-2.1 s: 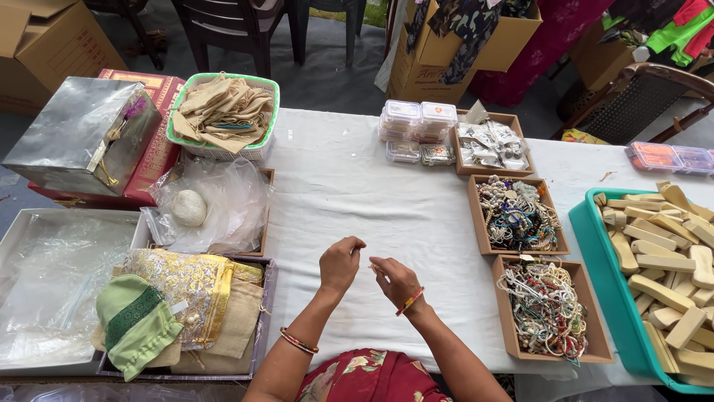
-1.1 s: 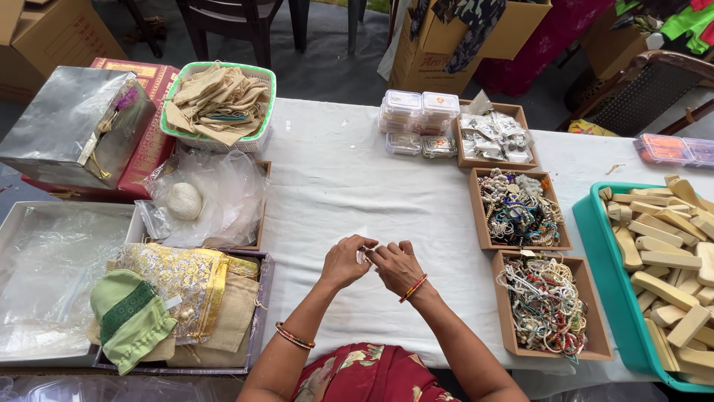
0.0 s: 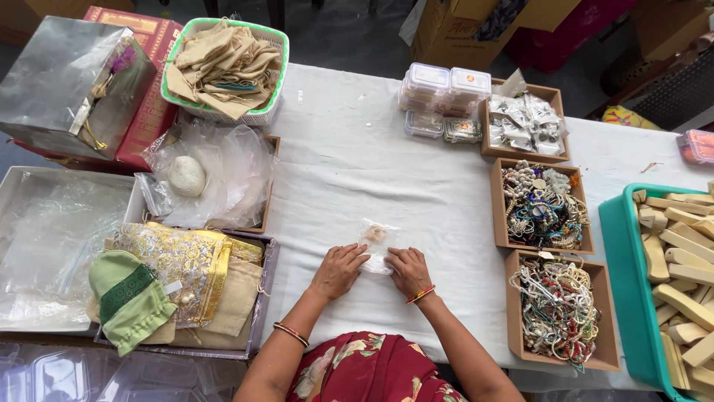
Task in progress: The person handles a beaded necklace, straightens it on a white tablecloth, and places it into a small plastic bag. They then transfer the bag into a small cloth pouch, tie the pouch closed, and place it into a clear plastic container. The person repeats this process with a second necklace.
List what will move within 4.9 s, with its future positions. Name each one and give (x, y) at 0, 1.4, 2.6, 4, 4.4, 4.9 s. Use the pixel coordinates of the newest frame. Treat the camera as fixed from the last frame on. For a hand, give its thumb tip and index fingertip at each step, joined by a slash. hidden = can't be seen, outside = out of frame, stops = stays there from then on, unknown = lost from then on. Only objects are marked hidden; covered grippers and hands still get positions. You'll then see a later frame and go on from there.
small clear plastic bag: (377, 246) (383, 254) (368, 266) (371, 255) (378, 256) (377, 259)
small beige cloth pouch: hidden hidden (333, 244) (378, 224) stops
left hand: (354, 270)/(368, 254) (240, 277)/(244, 274) (354, 255)/(351, 249) (369, 250)/(356, 231) (369, 250)/(361, 235) (371, 250)/(366, 240)
right hand: (394, 270)/(388, 260) (383, 246)/(386, 250) (370, 267)/(373, 260) (383, 253)/(392, 249) (386, 256)/(401, 252) (387, 261)/(384, 258)

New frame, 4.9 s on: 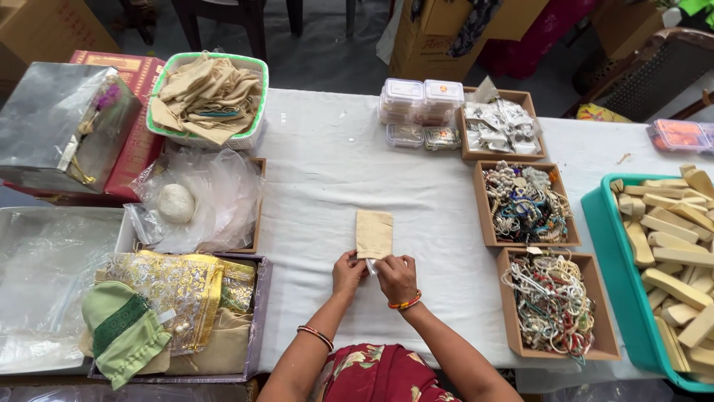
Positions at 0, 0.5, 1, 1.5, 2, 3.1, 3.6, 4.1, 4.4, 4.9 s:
small beige cloth pouch: (374, 234) (375, 236) (375, 235) (377, 235) (382, 255) (385, 262) stops
left hand: (365, 260)/(359, 250) (366, 261)/(361, 249) (366, 264)/(362, 250) (367, 268)/(360, 241) (371, 259)/(366, 261) (368, 286)/(366, 278) (387, 277)/(382, 272) (381, 302)/(380, 281) (370, 273)/(360, 269) (368, 270)/(360, 264)
right hand: (381, 268)/(378, 266) (377, 264)/(374, 253) (385, 247)/(379, 242) (398, 256)/(398, 234) (395, 255)/(396, 264) (396, 280)/(392, 280) (391, 292)/(387, 278) (392, 286)/(388, 273) stops

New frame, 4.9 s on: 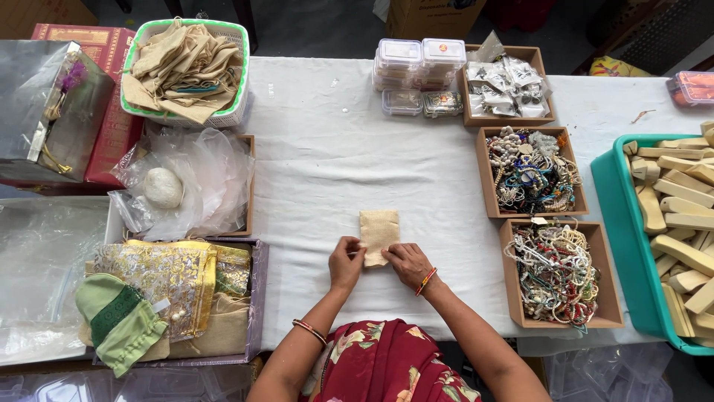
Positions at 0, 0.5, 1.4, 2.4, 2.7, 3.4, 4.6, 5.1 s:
small beige cloth pouch: (379, 237) (378, 232) (380, 242) (380, 240) (378, 250) (373, 265) (408, 253) (407, 253)
left hand: (362, 248)/(354, 242) (376, 264)/(376, 255) (376, 261)/(381, 251) (367, 242)/(366, 228) (374, 247)/(372, 237) (363, 249)/(361, 247) outside outside
right hand: (392, 260)/(382, 250) (391, 260)/(383, 247) (391, 261)/(382, 255) (386, 237)/(391, 229) (389, 246)/(393, 237) (379, 244)/(378, 237) (414, 245)/(413, 244) (414, 245)/(413, 245)

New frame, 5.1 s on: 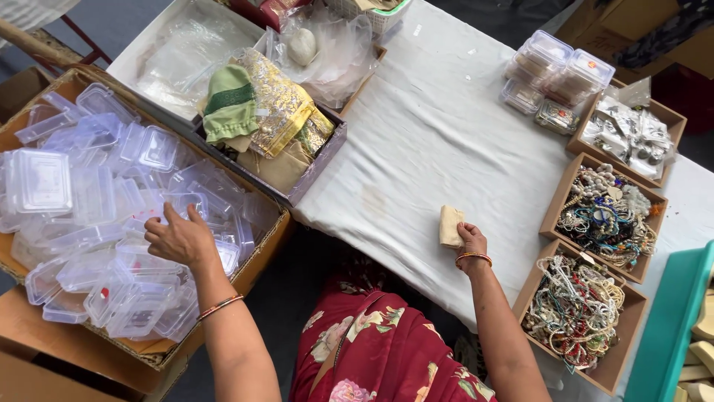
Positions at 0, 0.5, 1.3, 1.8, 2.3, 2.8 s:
small beige cloth pouch: (451, 226) (450, 210) (414, 188) (415, 182) (414, 185) hidden
small clear plastic container: hidden (326, 159) (418, 175) (417, 179) (417, 182) (418, 188)
left hand: (190, 211)/(167, 207) (307, 162)/(317, 153) (410, 162)/(411, 149) (400, 202)/(403, 190) (408, 196)/(415, 167) (403, 200)/(406, 192)
right hand: (461, 222)/(460, 223) (461, 206)/(462, 206) (411, 200)/(408, 193) (408, 205)/(413, 192) (426, 196)/(437, 182) (421, 208)/(428, 197)

